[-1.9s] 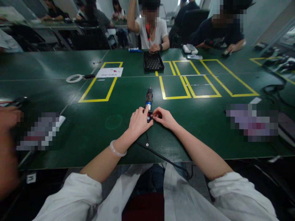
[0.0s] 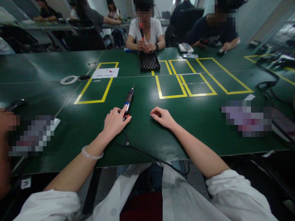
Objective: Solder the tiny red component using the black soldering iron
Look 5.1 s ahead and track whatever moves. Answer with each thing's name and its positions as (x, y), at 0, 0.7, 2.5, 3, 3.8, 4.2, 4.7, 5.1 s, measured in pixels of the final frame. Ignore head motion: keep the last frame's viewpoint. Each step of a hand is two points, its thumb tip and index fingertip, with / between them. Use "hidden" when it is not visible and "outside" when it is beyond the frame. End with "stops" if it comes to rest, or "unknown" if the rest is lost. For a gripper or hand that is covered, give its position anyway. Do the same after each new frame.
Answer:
black corded soldering iron with blue label: (127, 105) (82, 99) stops
tiny red component: (128, 116) hidden (91, 96) (112, 103) (149, 115) stops
left hand: (130, 117)/(126, 106) (91, 106)/(83, 100) (96, 98)/(94, 94) (153, 121)/(154, 107) (151, 118)/(149, 114) (150, 119)/(148, 115) (107, 97)/(101, 92) (90, 105)/(80, 103)

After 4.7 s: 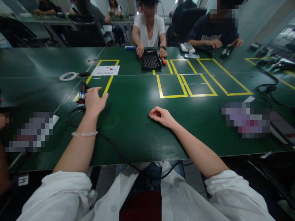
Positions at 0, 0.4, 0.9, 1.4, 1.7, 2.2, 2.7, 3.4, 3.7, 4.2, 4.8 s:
black corded soldering iron with blue label: (82, 95) (83, 95) (89, 97) (130, 100) (148, 103) (151, 105) (151, 105) (151, 105) (151, 105) (142, 104) (94, 97)
tiny red component: (150, 115) (150, 115) (149, 115) (149, 115) (152, 115) (152, 115) (153, 115) (150, 116) (150, 116) (139, 115) (95, 104)
left hand: (108, 95)/(102, 90) (90, 102)/(80, 100) (100, 107)/(90, 101) (135, 112)/(131, 102) (148, 119)/(146, 106) (150, 122)/(150, 108) (150, 121)/(149, 108) (151, 121)/(149, 108) (152, 118)/(150, 105) (141, 116)/(137, 104) (100, 103)/(92, 98)

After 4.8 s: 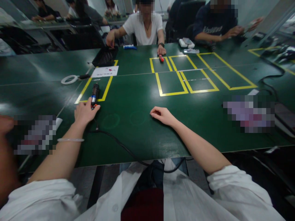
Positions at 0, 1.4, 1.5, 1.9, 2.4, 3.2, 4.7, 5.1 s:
black corded soldering iron with blue label: (94, 98) (91, 98) (91, 98) (91, 98) (91, 98) (91, 98) (143, 103) (143, 103)
tiny red component: (96, 105) (150, 114) stops
left hand: (100, 105)/(93, 100) (150, 112)/(150, 113) (151, 114)/(149, 114) (150, 114)/(149, 113) (150, 115)/(149, 113) (143, 108)/(142, 105) (150, 117)/(145, 103) (151, 117)/(145, 103)

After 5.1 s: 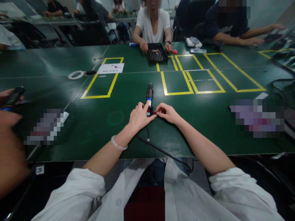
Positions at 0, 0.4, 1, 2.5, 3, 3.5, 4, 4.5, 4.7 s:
black corded soldering iron with blue label: (149, 101) (149, 101) (149, 101) (93, 95) (82, 93) stops
tiny red component: (155, 112) (155, 112) (153, 112) (95, 101) (83, 100) (113, 89) (133, 99) (155, 110) (155, 110)
left hand: (155, 115)/(149, 101) (156, 116)/(149, 101) (156, 118)/(150, 101) (99, 101)/(92, 95) (87, 98)/(76, 97) (112, 92)/(112, 92) (156, 110)/(158, 104) (156, 110)/(155, 112) (157, 112)/(155, 112)

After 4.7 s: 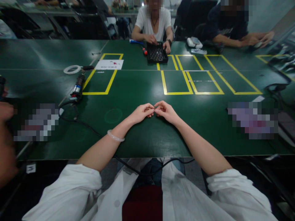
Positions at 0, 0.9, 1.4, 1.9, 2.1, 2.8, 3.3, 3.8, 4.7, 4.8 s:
black corded soldering iron with blue label: (77, 88) (77, 88) (77, 88) (77, 88) (77, 88) (77, 88) (78, 87) (88, 89) (152, 100) (152, 100)
left hand: (156, 111)/(154, 111) (155, 113)/(153, 109) (155, 112)/(153, 109) (154, 107)/(153, 109) (153, 106)/(153, 109) (120, 85)/(117, 78) (85, 96)/(75, 92) (96, 99)/(87, 94) (155, 115)/(152, 102) (155, 115)/(152, 102)

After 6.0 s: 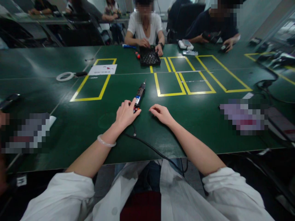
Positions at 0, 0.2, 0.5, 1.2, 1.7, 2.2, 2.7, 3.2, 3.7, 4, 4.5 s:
black corded soldering iron with blue label: (138, 99) (122, 96) (93, 93) (82, 92) stops
tiny red component: (138, 109) (122, 104) (96, 100) (85, 100) (105, 99) (128, 98) (139, 105) (150, 113) stops
left hand: (140, 110)/(135, 99) (125, 105)/(119, 96) (100, 100)/(91, 96) (89, 102)/(78, 97) (83, 100)/(77, 99) (128, 98)/(129, 98) (151, 112)/(152, 107) (151, 112)/(153, 108) (152, 116)/(150, 112) (151, 113)/(150, 113) (152, 113)/(151, 114)

